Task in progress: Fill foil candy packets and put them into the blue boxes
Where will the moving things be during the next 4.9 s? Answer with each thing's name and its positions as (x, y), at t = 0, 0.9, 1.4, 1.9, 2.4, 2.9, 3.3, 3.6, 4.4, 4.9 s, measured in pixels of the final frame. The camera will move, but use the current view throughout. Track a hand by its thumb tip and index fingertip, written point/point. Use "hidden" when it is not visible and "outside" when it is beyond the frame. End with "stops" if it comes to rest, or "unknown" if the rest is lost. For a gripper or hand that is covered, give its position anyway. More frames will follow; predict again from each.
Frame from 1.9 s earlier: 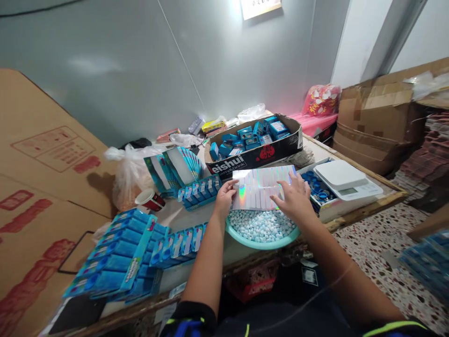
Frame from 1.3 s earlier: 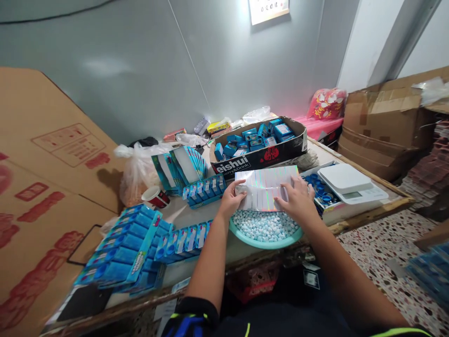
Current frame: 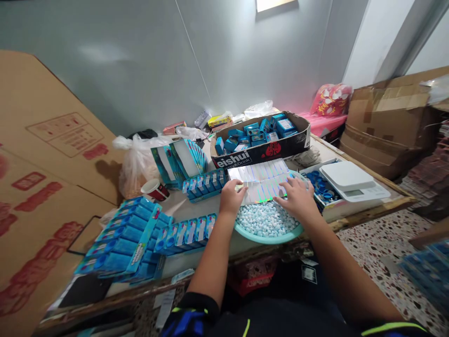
holographic sticker sheet: (260, 181) (262, 182) (262, 181) (262, 181) (262, 181) (262, 181) (261, 182) (261, 185) (239, 209) (239, 209)
holographic sticker strip: hidden hidden hidden hidden hidden (242, 192) (242, 197) (219, 212) (168, 257) (158, 276)
left hand: (246, 188)/(243, 185) (248, 188)/(247, 183) (247, 188)/(247, 189) (249, 189)/(244, 193) (247, 188)/(247, 182) (248, 190)/(246, 192) (247, 201)/(246, 202) (223, 215)/(219, 217) (162, 274)/(147, 252) (166, 281)/(148, 256)
right hand: (277, 196)/(279, 186) (277, 195)/(279, 187) (277, 195)/(279, 188) (277, 194)/(280, 188) (277, 194)/(279, 188) (278, 194)/(281, 195) (278, 194)/(281, 198) (279, 195)/(281, 198) (157, 272)/(149, 270) (159, 279)/(155, 269)

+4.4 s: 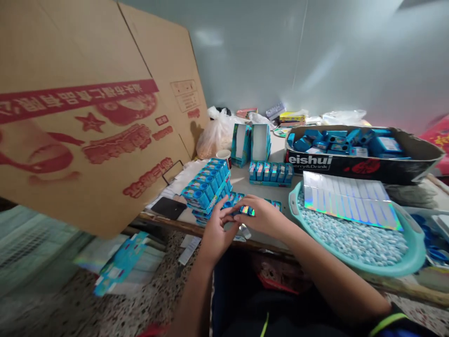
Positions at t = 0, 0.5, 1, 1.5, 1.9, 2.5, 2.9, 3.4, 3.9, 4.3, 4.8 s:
holographic sticker strip: (246, 211) (231, 220) (236, 217) (237, 215) (233, 212) (237, 207) (235, 208) (233, 209) (236, 213) stops
left hand: (241, 220)/(228, 198) (238, 227)/(226, 201) (228, 227)/(231, 225) (233, 226)/(234, 223) (231, 221)/(233, 221) (238, 212)/(226, 219) (234, 214)/(223, 223) (233, 214)/(223, 223) (234, 221)/(226, 227) stops
right hand: (238, 217)/(232, 212) (232, 222)/(229, 214) (227, 216)/(228, 216) (228, 216)/(231, 215) (230, 207)/(232, 209) (239, 198)/(238, 200) (237, 198)/(235, 200) (238, 200)/(235, 202) (238, 206)/(238, 210) (238, 205)/(239, 199) (238, 206)/(239, 201)

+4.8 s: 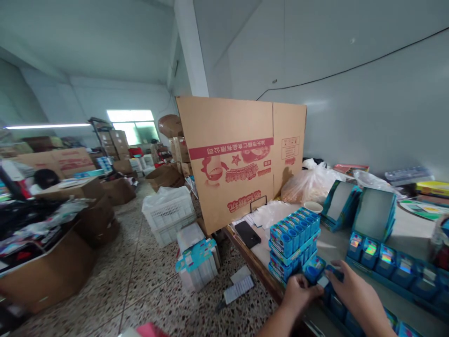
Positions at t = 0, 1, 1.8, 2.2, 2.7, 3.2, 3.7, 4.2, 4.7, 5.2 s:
holographic sticker strip: (323, 281) (321, 281) (326, 256) stops
left hand: (323, 289)/(305, 290) (317, 308)/(309, 306) (331, 302)/(320, 307) outside outside outside outside outside outside outside
right hand: (329, 271)/(330, 266) (325, 270)/(327, 265) outside outside outside outside outside outside outside outside

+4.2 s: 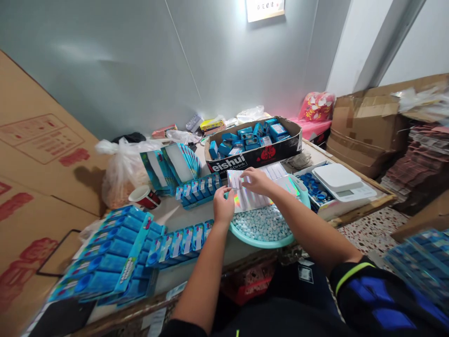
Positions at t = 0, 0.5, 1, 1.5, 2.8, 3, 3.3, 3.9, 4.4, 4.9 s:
holographic sticker strip: hidden hidden hidden (230, 185) (230, 186) (230, 187) (230, 188) (232, 194) (234, 188) (222, 212)
left hand: (232, 190)/(232, 189) (230, 190)/(231, 190) (232, 192)/(234, 191) (231, 192)/(225, 184) (230, 191)/(226, 185) (229, 191)/(226, 184) (228, 191)/(224, 184) (228, 194)/(230, 187) (233, 200)/(238, 197) (217, 220)/(216, 207)
right hand: (242, 184)/(239, 179) (236, 193)/(232, 188) (239, 193)/(233, 189) (237, 193)/(233, 191) (236, 195)/(231, 193) (235, 196)/(231, 195) (236, 199)/(232, 200) (235, 206)/(238, 203) (240, 192)/(245, 186) (218, 211)/(226, 207)

